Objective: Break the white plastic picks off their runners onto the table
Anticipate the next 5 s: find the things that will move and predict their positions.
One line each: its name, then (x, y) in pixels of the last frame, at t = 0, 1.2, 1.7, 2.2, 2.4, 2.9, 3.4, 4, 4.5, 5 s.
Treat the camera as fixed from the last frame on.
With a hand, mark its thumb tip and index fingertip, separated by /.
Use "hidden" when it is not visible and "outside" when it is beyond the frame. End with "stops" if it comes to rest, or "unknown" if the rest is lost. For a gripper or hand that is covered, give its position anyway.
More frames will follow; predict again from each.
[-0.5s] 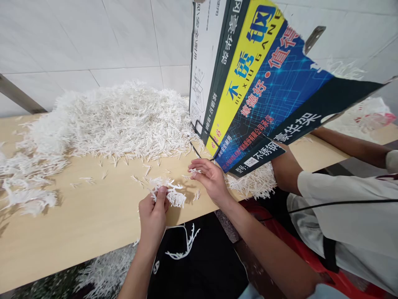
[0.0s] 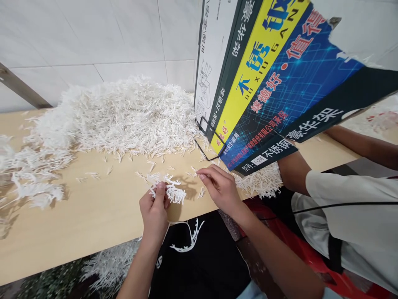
white plastic runner with picks: (173, 192) (175, 190) (185, 191) (186, 195) (185, 197) (185, 193) (185, 193) (179, 192) (180, 193) (177, 192)
left hand: (163, 181)/(167, 191) (168, 182)/(171, 198) (180, 182)/(176, 201) (180, 185)/(173, 205) (182, 186)/(173, 206) (179, 184)/(173, 204) (174, 185)/(169, 204) (173, 182)/(177, 192) (172, 183)/(173, 197) (167, 181)/(173, 187)
right hand: (202, 175)/(195, 174) (190, 178)/(183, 177) (176, 173)/(177, 177) (182, 162)/(177, 153) (176, 171)/(173, 173) (175, 175)/(176, 180) (183, 160)/(182, 159) (175, 175)/(175, 177) (189, 159)/(189, 165) (189, 162)/(188, 166)

